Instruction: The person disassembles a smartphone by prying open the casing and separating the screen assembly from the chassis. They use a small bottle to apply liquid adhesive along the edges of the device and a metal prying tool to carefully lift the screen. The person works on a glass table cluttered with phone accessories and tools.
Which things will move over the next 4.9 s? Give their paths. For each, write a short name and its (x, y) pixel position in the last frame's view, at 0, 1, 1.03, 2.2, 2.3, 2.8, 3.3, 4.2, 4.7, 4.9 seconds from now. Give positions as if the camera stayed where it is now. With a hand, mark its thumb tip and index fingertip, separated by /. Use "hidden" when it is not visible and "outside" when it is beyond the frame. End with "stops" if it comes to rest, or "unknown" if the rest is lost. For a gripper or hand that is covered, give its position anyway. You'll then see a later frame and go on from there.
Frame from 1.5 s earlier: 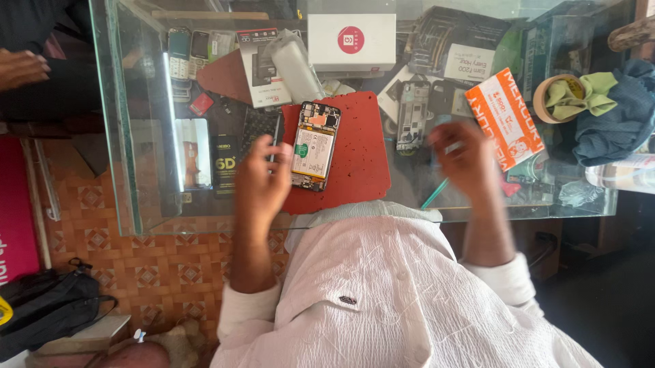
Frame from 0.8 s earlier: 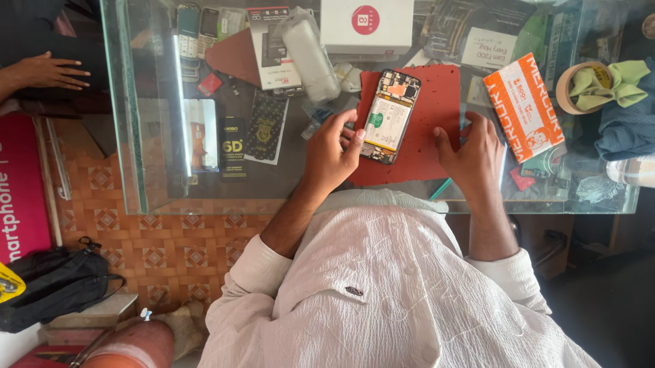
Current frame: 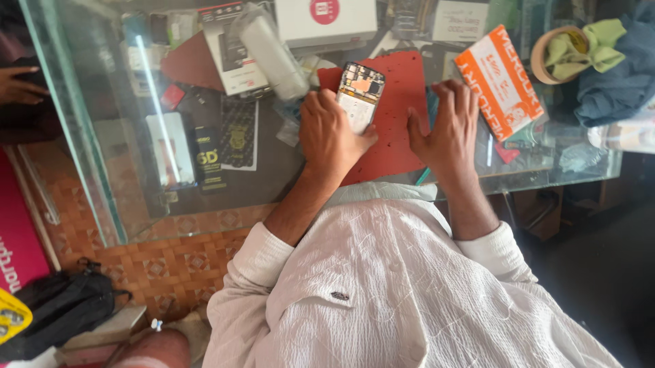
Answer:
black smartphone with open back: (357, 102) (377, 112) (376, 112) (350, 119) (352, 120) (353, 123) (350, 126) (322, 119) (326, 121) (329, 122)
left hand: (371, 127)/(335, 101) (374, 140)/(365, 97) (374, 140)/(365, 97) (362, 152)/(345, 99) (361, 151)/(347, 102) (363, 149)/(351, 106) (356, 150)/(342, 106) (283, 126)/(327, 89) (286, 124)/(327, 95) (289, 126)/(322, 94)
right hand: (415, 112)/(434, 86) (377, 102)/(376, 93) (376, 103)/(375, 94) (361, 110)/(349, 104) (362, 114)/(350, 108) (363, 108)/(358, 105) (372, 101)/(373, 92) (332, 154)/(332, 133) (351, 162)/(354, 150) (351, 164)/(359, 155)

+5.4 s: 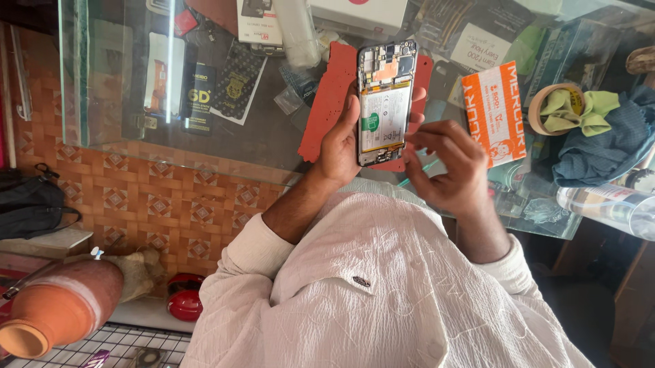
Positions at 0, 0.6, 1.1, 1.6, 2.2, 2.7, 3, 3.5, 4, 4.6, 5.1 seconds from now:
black smartphone with open back: (385, 103) (388, 102) (369, 100) (364, 102) (364, 92) (354, 90) (357, 89) (360, 91) (356, 90) (353, 89) (348, 88)
small grimy bottle with nozzle: (642, 60) (642, 60) (642, 60) outside outside (447, 128) (449, 140) (447, 137) (458, 134) (444, 135) (428, 145)
left hand: (346, 96)/(394, 77) (396, 116)/(382, 77) (362, 90)/(359, 71) (359, 87)/(360, 80) (375, 84)/(365, 67) (368, 79)/(353, 62) (369, 80)/(358, 66) (372, 83)/(362, 70) (369, 81)/(360, 68) (365, 77)/(356, 66) (360, 76)/(353, 65)
right hand: (407, 147)/(412, 137) (396, 144)/(400, 134) (398, 150)/(400, 119) (589, 89)/(625, 75) outside (420, 134)/(453, 97) (428, 142)/(458, 112) (426, 141)/(455, 110) (438, 136)/(468, 107) (429, 140)/(452, 112) (417, 152)/(434, 125)

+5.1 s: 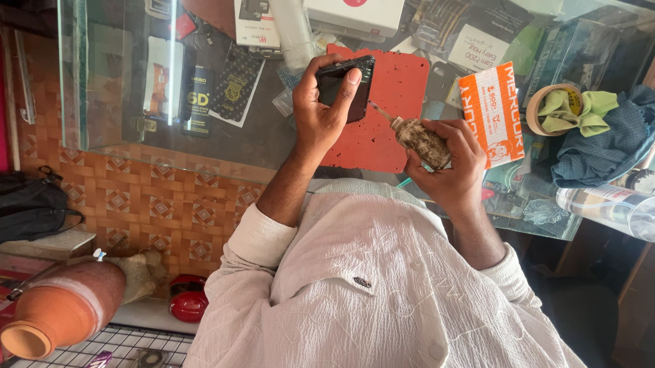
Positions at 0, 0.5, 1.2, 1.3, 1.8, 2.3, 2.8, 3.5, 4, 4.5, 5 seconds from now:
black smartphone with open back: (344, 87) (344, 87) (348, 90) (346, 89) (318, 74) (331, 94) (330, 95) (323, 97) (334, 121) (357, 91) (362, 97)
small grimy bottle with nozzle: (422, 142) (419, 149) (432, 140) (429, 142) (434, 147) (437, 129) (432, 130) (428, 147) (447, 149) (467, 149) (465, 144)
left hand: (355, 74)/(348, 64) (354, 74)/(347, 62) (359, 81)/(351, 70) (358, 81)/(350, 69) (291, 62)/(274, 53) (306, 98)/(297, 78) (304, 100)/(296, 82) (304, 103)/(293, 86) (332, 126)/(325, 109) (344, 101)/(342, 84) (348, 107)/(346, 93)
right hand: (412, 150)/(429, 124) (409, 157)/(424, 132) (418, 148)/(442, 117) (416, 150)/(435, 121) (421, 156)/(437, 129) (422, 138)/(445, 112) (417, 139)/(437, 114) (417, 156)/(432, 131) (430, 154)/(447, 132) (444, 156)/(472, 130) (440, 147)/(469, 122)

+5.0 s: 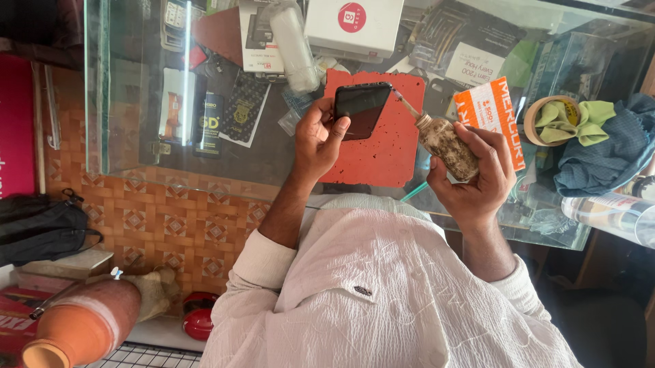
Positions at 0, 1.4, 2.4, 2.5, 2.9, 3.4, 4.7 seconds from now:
black smartphone with open back: (360, 109) (350, 98) (371, 86) (380, 91) (386, 107) (369, 103) (400, 115)
small grimy bottle with nozzle: (448, 148) (413, 172) (502, 137) (532, 120) (548, 85) (554, 79) hidden
clear spray bottle: (611, 216) (611, 216) (611, 216) (611, 216) (611, 216) (611, 216) (620, 189)
left hand: (347, 120)/(345, 107) (341, 110)/(338, 96) (360, 111)/(355, 77) (363, 108)/(365, 77) (373, 106)/(356, 57) (372, 93)/(353, 61) (422, 116)/(398, 86)
right hand: (436, 154)/(462, 128) (406, 181)/(418, 156) (491, 147)/(520, 135) (510, 136)/(554, 123) (526, 87)/(569, 77) (538, 75)/(569, 71) (571, 177)/(628, 197)

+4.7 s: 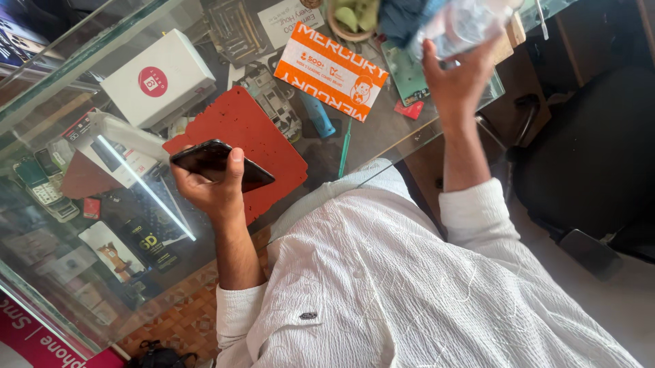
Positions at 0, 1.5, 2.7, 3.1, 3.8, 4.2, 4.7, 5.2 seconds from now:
black smartphone with open back: (222, 166) (216, 198) (204, 196) (204, 194) (204, 195) (206, 195) (185, 209) (174, 213)
clear spray bottle: (463, 28) (380, 38) stops
thin metal prying tool: hidden hidden (259, 164) (255, 164) (248, 147) (244, 133) (238, 136) (245, 142)
left hand: (236, 152)/(200, 147) (225, 177)/(200, 177) (223, 182)/(192, 191) (222, 180)/(193, 189) (224, 180)/(194, 191) (232, 182)/(191, 191) (210, 190)/(155, 203) (166, 194)/(136, 205)

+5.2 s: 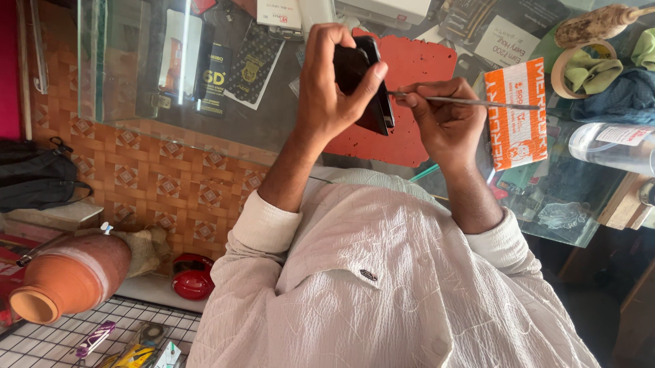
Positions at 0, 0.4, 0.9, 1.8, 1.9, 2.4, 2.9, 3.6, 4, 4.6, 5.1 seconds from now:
black smartphone with open back: (364, 85) (357, 81) (382, 103) (403, 105) (403, 106) (406, 104) (406, 109) (410, 137) (420, 114) (395, 101) (394, 101)
thin metal prying tool: (473, 102) (452, 129) (452, 99) (451, 128) (484, 116) (480, 98) (434, 117) (434, 131) (475, 145) (430, 163) (438, 166)
left hand: (383, 65)/(350, 43) (356, 60)/(339, 44) (394, 118)/(379, 73) (421, 126)/(398, 67) (420, 124)/(400, 70) (423, 121)/(403, 64) (420, 128)/(404, 67) (426, 176)/(409, 92) (379, 110)/(358, 87) (397, 83)/(365, 51) (404, 89)/(368, 48)
right hand: (412, 98)/(424, 94) (411, 126)/(418, 121) (413, 108)/(422, 87) (447, 90)/(451, 95) (464, 85)/(469, 91) (457, 96)/(467, 86) (441, 104)/(448, 108) (438, 140)/(435, 111) (462, 133)/(471, 117) (429, 143)/(442, 127) (434, 136)/(445, 136)

